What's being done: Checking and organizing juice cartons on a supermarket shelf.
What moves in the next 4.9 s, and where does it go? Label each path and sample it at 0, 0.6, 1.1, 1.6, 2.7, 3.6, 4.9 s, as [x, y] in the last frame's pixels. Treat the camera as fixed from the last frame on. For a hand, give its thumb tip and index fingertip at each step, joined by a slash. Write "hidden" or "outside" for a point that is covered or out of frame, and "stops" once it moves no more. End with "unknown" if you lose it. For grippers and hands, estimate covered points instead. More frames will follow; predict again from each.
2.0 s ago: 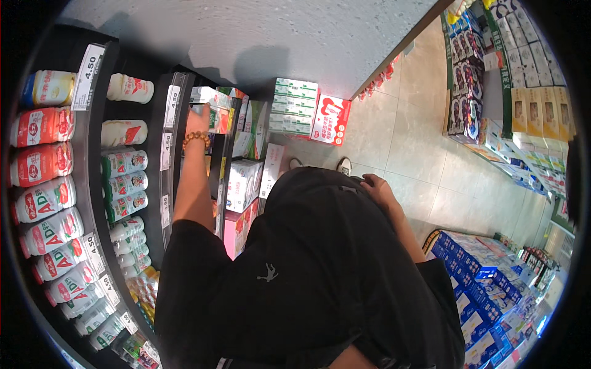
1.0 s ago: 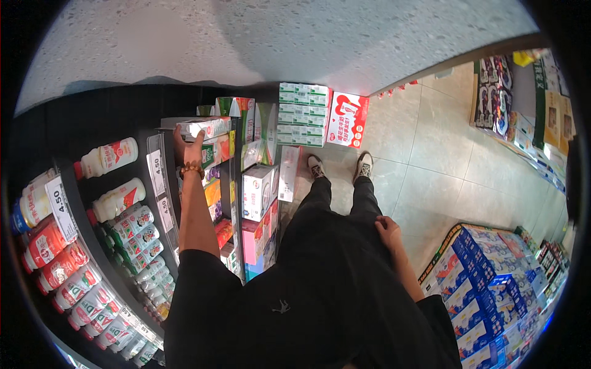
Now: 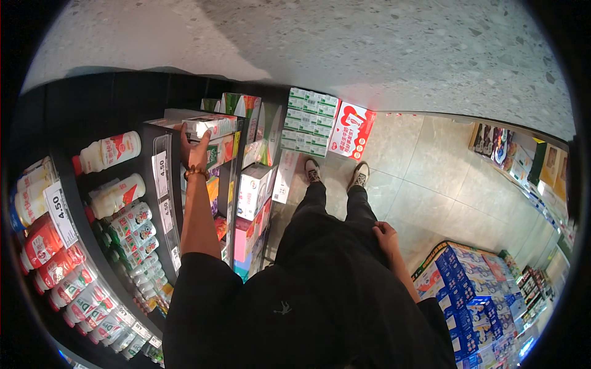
purple grape juice carton: hidden hidden hidden hidden hidden [305, 288] [296, 296]
left hand: [208, 131]/[186, 124] [213, 143]/[181, 133] [211, 147]/[184, 138] [211, 144]/[184, 137] [295, 258]/[294, 255] [297, 293]/[292, 293] [268, 310]/[279, 285]
right hand: [374, 227]/[376, 223] [379, 224]/[380, 220] [383, 225]/[385, 220] [382, 225]/[384, 220] [404, 195]/[402, 193] [351, 241]/[352, 231] [315, 329]/[286, 293]

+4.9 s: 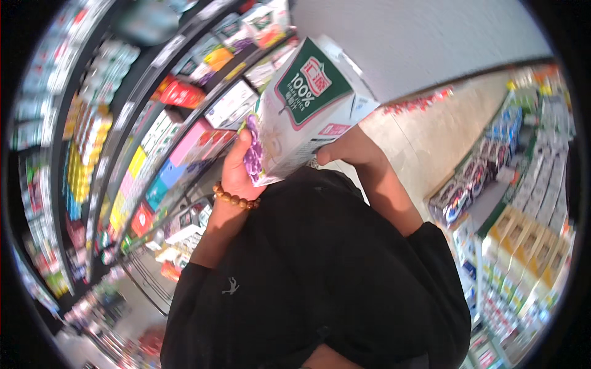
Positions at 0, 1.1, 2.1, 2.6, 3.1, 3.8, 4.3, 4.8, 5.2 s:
purple grape juice carton: [303, 111] [379, 114] [375, 123] [372, 125] [373, 125] [369, 120] [409, 133] [404, 141] [393, 133]
left hand: [241, 131]/[270, 115] [355, 152]/[354, 110] [357, 160]/[353, 122] [357, 161]/[357, 125] [359, 162]/[355, 127] [353, 160]/[351, 119] [370, 177]/[364, 114] [374, 184]/[372, 132] [367, 187]/[364, 119]
right hand: [305, 164]/[294, 101] [399, 126]/[388, 86] [398, 131]/[379, 97] [401, 129]/[379, 99] unknown

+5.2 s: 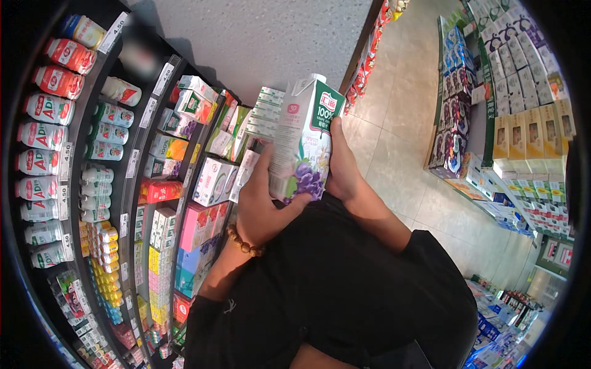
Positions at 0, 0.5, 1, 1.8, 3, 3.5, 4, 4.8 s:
purple grape juice carton: [306, 140] [323, 149] [327, 141] [327, 135] [322, 139] [312, 142] [255, 156] [264, 183]
left hand: [304, 196]/[270, 147] [322, 219]/[326, 174] [321, 215]/[331, 178] [319, 208]/[332, 179] [318, 212]/[319, 151] [281, 168]/[256, 122] [262, 180]/[233, 138] [279, 214]/[231, 163]
right hand: [335, 116]/[299, 118] [337, 119]/[296, 124] [344, 114]/[300, 114] [347, 109]/[302, 111] [348, 108]/[301, 105] [329, 120]/[304, 121] [269, 188]/[268, 125] [270, 189]/[265, 140]

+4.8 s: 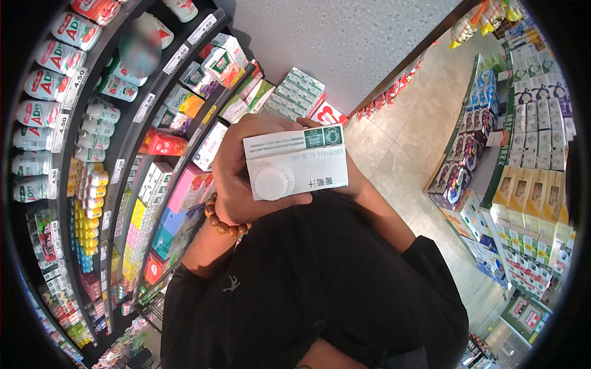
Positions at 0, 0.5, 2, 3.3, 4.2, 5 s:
purple grape juice carton: [295, 162] [294, 171] [289, 151] [280, 156] [249, 129] [243, 135]
left hand: [313, 200]/[278, 131] [309, 208]/[281, 141] [308, 185]/[272, 122] [274, 213]/[240, 117] [205, 142]/[241, 111] [213, 121]/[261, 105]
right hand: [295, 170]/[299, 120] [291, 170]/[292, 130] [293, 187]/[293, 142] [288, 202]/[281, 148] [287, 196]/[293, 138] [284, 206]/[278, 146]

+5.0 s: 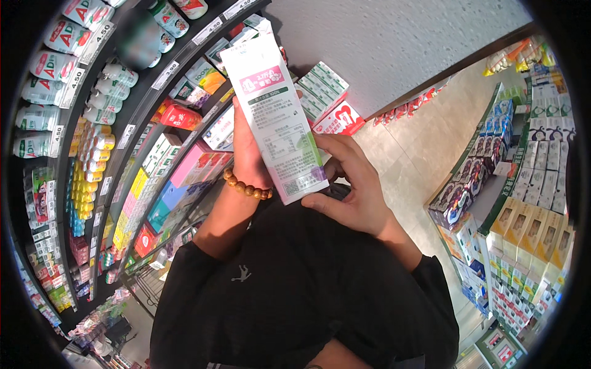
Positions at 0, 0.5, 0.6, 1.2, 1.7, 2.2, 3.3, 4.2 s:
purple grape juice carton: [275, 120] [276, 124] [274, 125] [271, 129] [294, 127] [359, 131] [372, 144] [359, 140]
left hand: [244, 99]/[296, 93] [242, 103]/[294, 95] [241, 103]/[293, 95] [237, 107]/[291, 100] [260, 110]/[296, 104] [345, 185]/[336, 119] [333, 105]/[347, 99] [348, 114]/[344, 83]
right hand: [306, 200]/[313, 138] [305, 204]/[312, 141] [305, 204]/[312, 142] [304, 205]/[309, 145] [300, 188]/[326, 115] [381, 126]/[332, 114] [374, 138]/[327, 146] [390, 131]/[340, 125]

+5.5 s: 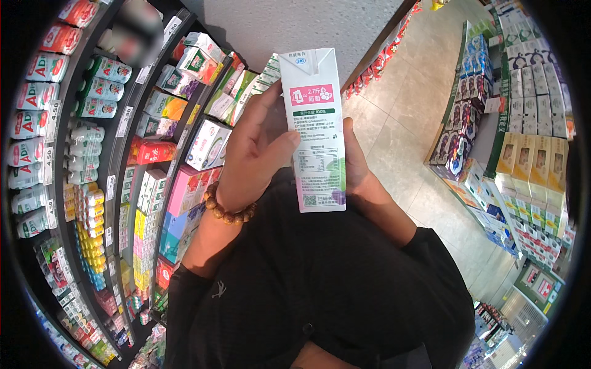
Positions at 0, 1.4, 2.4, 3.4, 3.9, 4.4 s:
purple grape juice carton: [314, 131] [252, 142] [183, 88] [190, 88] stops
left hand: [292, 136]/[283, 85] [236, 156]/[234, 125] [183, 89]/[174, 84] [188, 87]/[177, 82] [175, 96]/[183, 101] [174, 90]/[184, 94]
right hand: [351, 113]/[292, 118] [272, 164]/[265, 112] [317, 174]/[321, 171] [318, 178]/[321, 176] stops

